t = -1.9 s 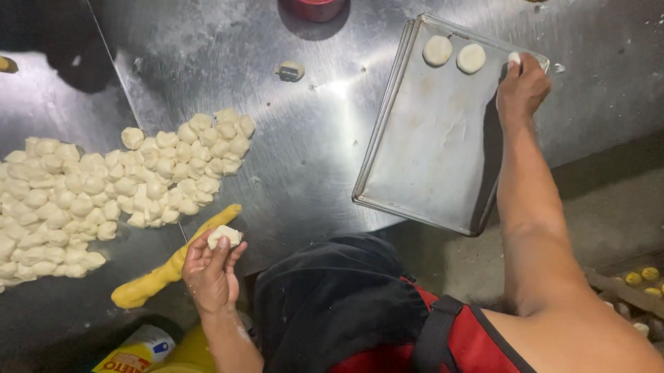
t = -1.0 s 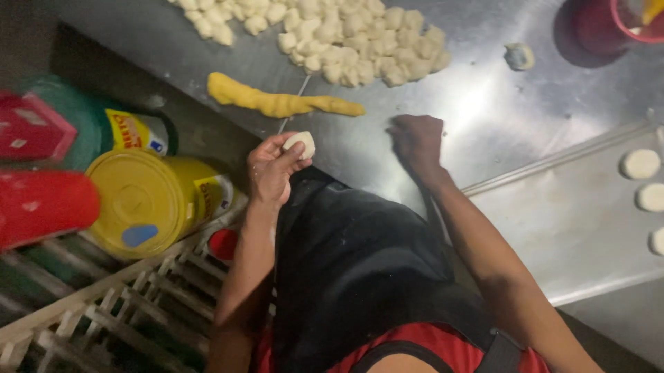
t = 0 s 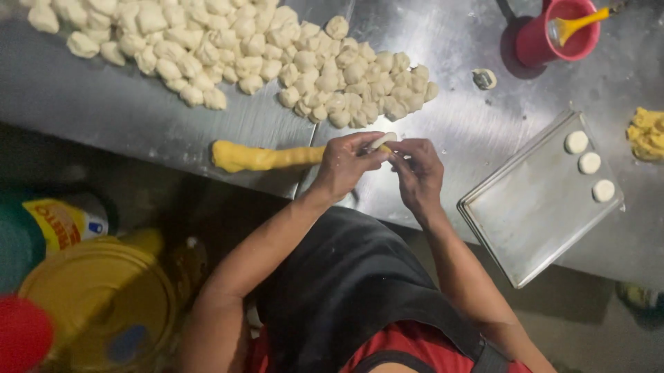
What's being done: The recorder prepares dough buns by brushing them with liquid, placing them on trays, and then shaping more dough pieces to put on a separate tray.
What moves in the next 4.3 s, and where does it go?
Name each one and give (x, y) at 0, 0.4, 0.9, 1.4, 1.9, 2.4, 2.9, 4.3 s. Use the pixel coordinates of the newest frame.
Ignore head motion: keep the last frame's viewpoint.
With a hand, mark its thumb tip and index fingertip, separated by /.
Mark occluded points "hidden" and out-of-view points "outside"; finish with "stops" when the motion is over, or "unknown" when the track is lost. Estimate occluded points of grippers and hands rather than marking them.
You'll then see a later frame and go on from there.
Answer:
white dough bun: (383, 141) (421, 161) (437, 193) (428, 193) (421, 183) (427, 185) (577, 166) (551, 161)
white dough bun: hidden hidden hidden (366, 103) (301, 140) (326, 158) (407, 163) (299, 194)
left hand: (382, 155)/(383, 136) (422, 165)/(421, 154) (435, 183)/(442, 166) (372, 131)/(373, 117) (309, 146)/(296, 140) (334, 163)/(327, 146) (413, 165)/(407, 153) (299, 195)/(294, 185)
right hand: (391, 158)/(394, 144) (436, 173)/(438, 152) (449, 192)/(445, 181) (437, 192)/(434, 186) (424, 158)/(437, 147) (427, 181)/(438, 162) (573, 171)/(581, 164) (364, 156)/(367, 153)

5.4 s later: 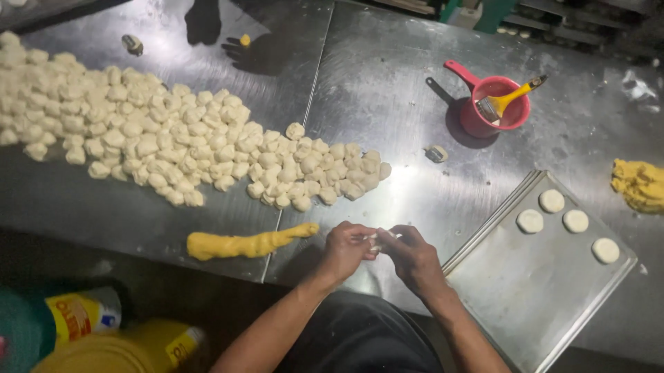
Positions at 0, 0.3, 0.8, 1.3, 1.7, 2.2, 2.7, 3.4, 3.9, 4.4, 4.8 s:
metal baking tray: (537, 275) (537, 275) (537, 275) (537, 275) (537, 275) (537, 275) (537, 275) (534, 272) (512, 258) stops
white dough bun: (372, 243) (386, 249) (395, 253) (395, 255) (390, 256) (481, 268) (555, 240) stops
left hand: (375, 239)/(375, 232) (385, 242)/(386, 238) (378, 241)/(379, 220) (306, 249)/(305, 233) (274, 259)/(273, 247) (330, 271)/(329, 263) (381, 272)/(378, 263) (456, 277)/(446, 266) (378, 275)/(376, 265) (222, 262)/(210, 231) (225, 260)/(217, 231)
right hand: (389, 248)/(380, 230) (397, 256)/(391, 246) (399, 255)/(397, 247) (397, 241)/(404, 243) (381, 225)/(404, 203) (481, 272)/(483, 261) (539, 242)/(562, 234) (542, 341)/(523, 346) (474, 291)/(490, 284) (261, 251)/(269, 224) (236, 264)/(237, 234)

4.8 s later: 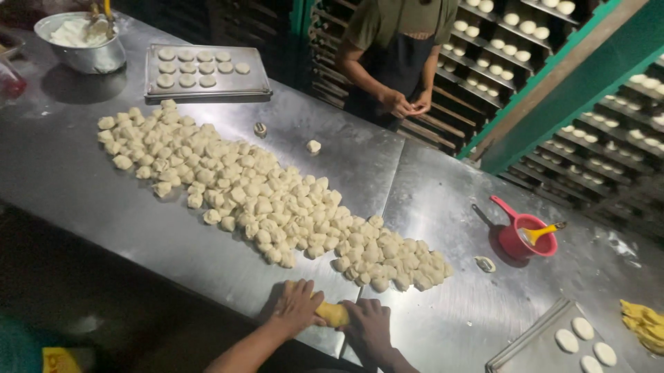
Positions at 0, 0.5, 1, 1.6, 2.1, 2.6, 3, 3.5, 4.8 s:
yellow dough rope: (332, 313) (386, 343) (403, 299) (394, 317) (386, 321) (393, 310) (414, 323) (434, 308) (422, 294)
white dough bun: hidden hidden hidden hidden hidden hidden hidden (412, 267) (405, 305)
left hand: (325, 325)/(319, 295) (383, 349)/(384, 316) (413, 290)/(408, 257) (380, 306)/(380, 273) (356, 332)/(352, 295) (429, 344)/(427, 307) (435, 369)/(426, 330) (420, 281)/(418, 265) (407, 303)/(404, 298)
right hand: (340, 330)/(345, 301) (403, 363)/(409, 334) (410, 293)/(427, 270) (416, 327)/(423, 302) (414, 363)/(430, 336) (446, 329)/(459, 308) outside/(473, 349) (481, 324)/(484, 312) (485, 343)/(483, 335)

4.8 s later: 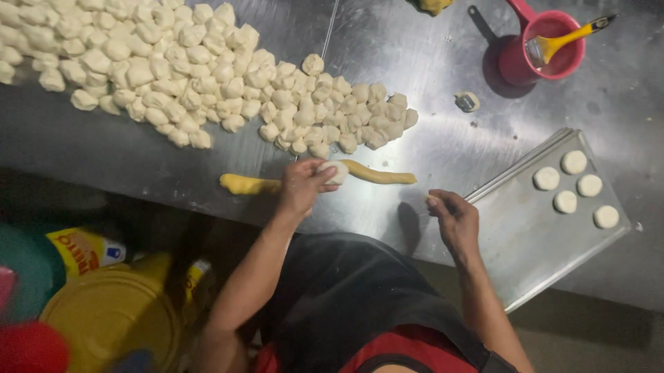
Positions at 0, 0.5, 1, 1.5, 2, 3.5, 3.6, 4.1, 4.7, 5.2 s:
yellow dough rope: (347, 167) (347, 167) (315, 184) (314, 184) (321, 177) stops
white dough bun: (333, 173) (305, 142) (290, 154) (310, 181) (373, 188) (404, 217) (408, 215) (400, 217) (437, 238) (587, 233)
white dough bun: hidden hidden hidden hidden hidden hidden hidden (221, 133) (294, 174) (377, 183)
small yellow filling piece: (430, 197) (411, 197) (391, 189) (370, 181) (377, 185) hidden hidden hidden hidden hidden
left hand: (334, 171)/(334, 164) (301, 142)/(302, 132) (287, 157)/(287, 147) (312, 188)/(309, 173) (370, 193)/(376, 178) (277, 150)/(265, 141) (270, 137)/(259, 129) (222, 144)/(211, 136) (299, 177)/(291, 164) (382, 186)/(374, 170)
right hand: (427, 202)/(428, 193) (401, 194)/(412, 187) (372, 179)/(375, 174) (367, 186)/(365, 175) (379, 193)/(378, 177) (407, 216)/(405, 206) (410, 213)/(412, 208) (411, 191)/(426, 180) (438, 244)/(443, 234) (579, 233)/(599, 229)

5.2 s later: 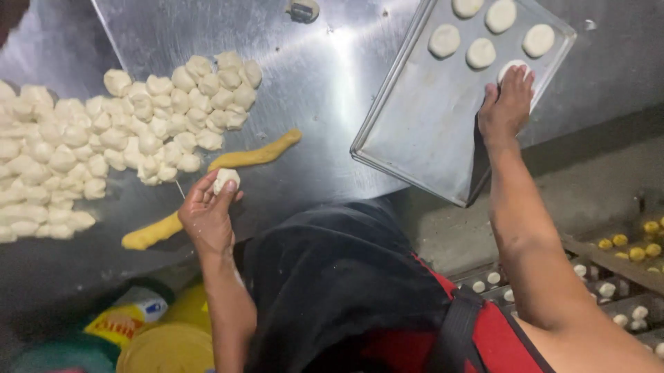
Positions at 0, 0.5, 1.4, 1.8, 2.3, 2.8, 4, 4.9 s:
white dough bun: (226, 181) (232, 202) (221, 170) (264, 164) (281, 161) (297, 187) (324, 178) (420, 67)
white dough bun: hidden hidden hidden hidden hidden hidden (131, 225) (203, 211)
small yellow filling piece: hidden hidden (267, 156) (225, 194) hidden hidden hidden hidden
left hand: (231, 183)/(217, 169) (223, 207)/(210, 200) (190, 192)/(188, 183) (216, 200)/(220, 176) (265, 183)/(257, 168) (262, 199)/(256, 173) (146, 226)/(123, 212) (212, 214)/(198, 205)
right hand: (502, 82)/(520, 66) (350, 123)/(346, 114) (268, 165)/(269, 146) (224, 198)/(218, 175) (266, 183)/(246, 173) (282, 208)/(275, 194) (286, 160)/(291, 130) (382, 91)/(386, 78)

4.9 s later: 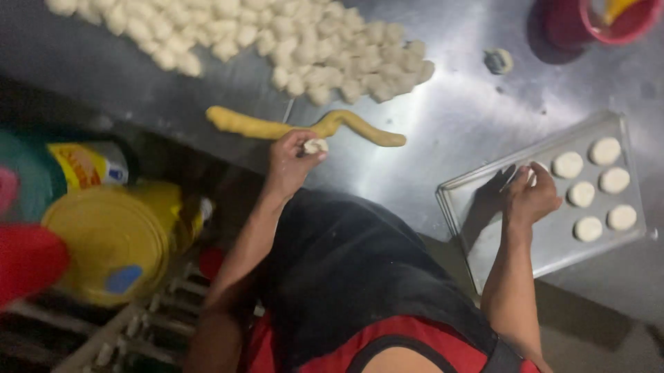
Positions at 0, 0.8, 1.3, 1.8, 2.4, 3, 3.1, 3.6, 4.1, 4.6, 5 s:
white dough bun: (315, 147) (148, 175) (189, 161) (276, 168) (394, 148) (381, 165) (389, 158) (390, 186) (406, 184) (391, 184) (399, 188)
white dough piece: hidden hidden hidden hidden hidden hidden hidden hidden (286, 83) (201, 106) (258, 117)
small yellow filling piece: hidden hidden hidden hidden (399, 155) (385, 169) hidden hidden hidden hidden hidden
left hand: (321, 155)/(316, 139) (148, 170)/(146, 168) (192, 158)/(187, 152) (279, 169)/(274, 160) (391, 161)/(393, 138) (385, 162)/(389, 152) (389, 167)/(398, 153) (383, 171)/(392, 148) (289, 86)/(279, 76) (204, 107)/(193, 103) (263, 120)/(247, 105)
right hand: (517, 171)/(527, 164) (299, 127)/(296, 111) (383, 153)/(384, 133) (385, 150)/(388, 140) (409, 164)/(409, 150) (386, 176)/(393, 153) (397, 170)/(402, 154) (391, 188)/(391, 173) (411, 190)/(412, 180) (400, 144)/(438, 126) (408, 197)/(417, 177)

